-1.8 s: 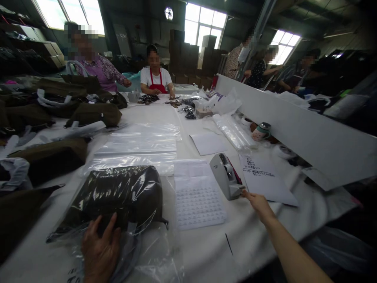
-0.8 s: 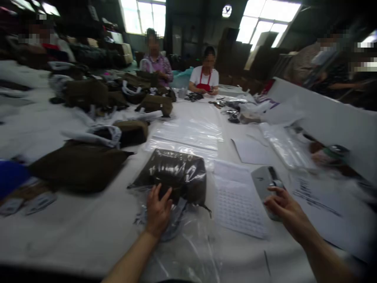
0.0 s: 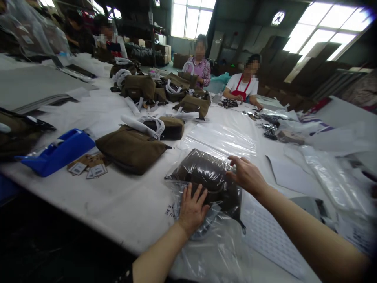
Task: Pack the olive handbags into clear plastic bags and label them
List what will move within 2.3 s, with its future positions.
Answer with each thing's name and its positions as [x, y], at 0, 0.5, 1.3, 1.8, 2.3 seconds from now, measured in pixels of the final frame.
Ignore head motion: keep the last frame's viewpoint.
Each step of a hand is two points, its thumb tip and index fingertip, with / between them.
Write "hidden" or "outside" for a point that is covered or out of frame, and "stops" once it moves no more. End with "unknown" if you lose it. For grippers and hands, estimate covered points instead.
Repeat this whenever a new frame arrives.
olive handbag: [209, 181] [209, 181] [209, 181] [205, 199] [205, 202]
clear plastic bag: [206, 208] [210, 213] [199, 222] [195, 214] [190, 216]
left hand: [207, 203]/[207, 188] [196, 276]/[204, 247] [160, 251]/[163, 246] [194, 225]/[191, 203] [185, 218]/[179, 198]
right hand: [229, 177]/[226, 165] [240, 232]/[233, 228] [215, 241]/[226, 232] [216, 234]/[223, 221] [185, 201]/[191, 199]

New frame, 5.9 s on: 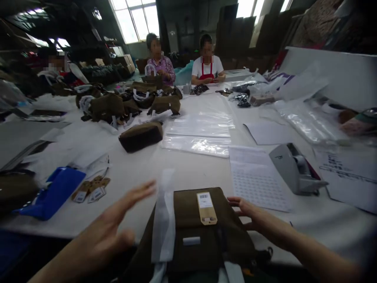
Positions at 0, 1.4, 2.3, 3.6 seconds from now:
olive handbag: [194, 234] [199, 189] [198, 167] [198, 167]
clear plastic bag: hidden [193, 135] [195, 127] [195, 137]
left hand: [136, 220]/[139, 194] [197, 191]/[194, 171] [182, 139]/[181, 140] [180, 152]/[178, 153]
right hand: [239, 200]/[227, 198] [203, 190]/[202, 174] [213, 142]/[212, 138] [217, 157]/[216, 157]

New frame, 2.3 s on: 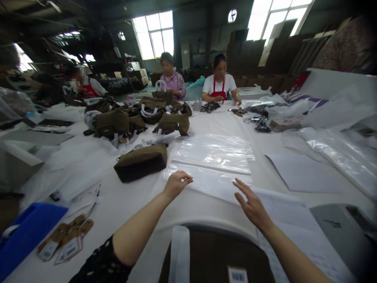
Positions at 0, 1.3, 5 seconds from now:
clear plastic bag: [211, 169] [209, 181] outside
left hand: [191, 180]/[191, 180] [187, 200]/[185, 201] outside/[36, 279]
right hand: [237, 194]/[233, 184] [239, 212]/[237, 211] outside

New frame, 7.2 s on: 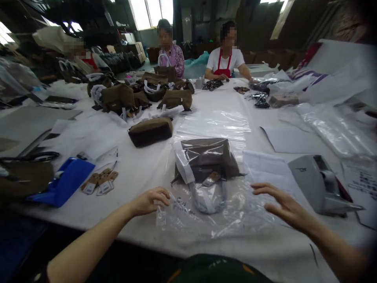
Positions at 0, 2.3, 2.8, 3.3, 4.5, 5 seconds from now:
olive handbag: [206, 164] [212, 157] [210, 159] [208, 162] [215, 169] [219, 175]
clear plastic bag: [206, 189] [208, 194] [206, 193] [206, 194] [214, 187] [216, 194]
left hand: [165, 211]/[169, 209] [220, 154]/[219, 148] [219, 156]/[219, 150] [220, 160]/[221, 154] [185, 155]/[185, 150] [187, 165]/[193, 159]
right hand: [259, 208]/[250, 198] [217, 182]/[209, 180] unknown

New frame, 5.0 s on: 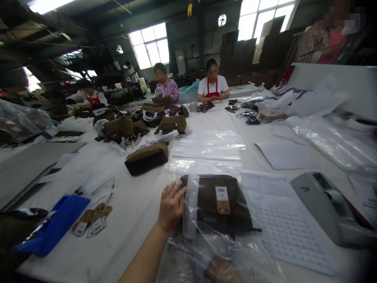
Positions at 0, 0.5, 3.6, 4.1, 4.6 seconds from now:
olive handbag: [215, 204] [216, 192] stops
clear plastic bag: [215, 226] [214, 213] stops
white sheet of labels: [283, 219] [283, 219] [263, 217] [263, 219] [271, 220]
left hand: [180, 196]/[186, 189] [291, 214]/[286, 208] unknown

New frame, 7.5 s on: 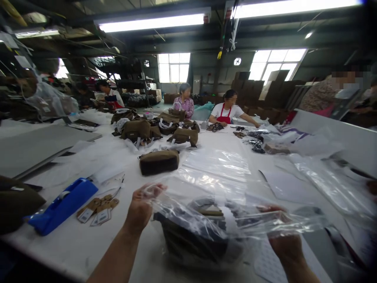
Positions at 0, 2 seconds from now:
olive handbag: [203, 234] [214, 232]
left hand: [159, 191]/[160, 187] [159, 172]/[162, 175]

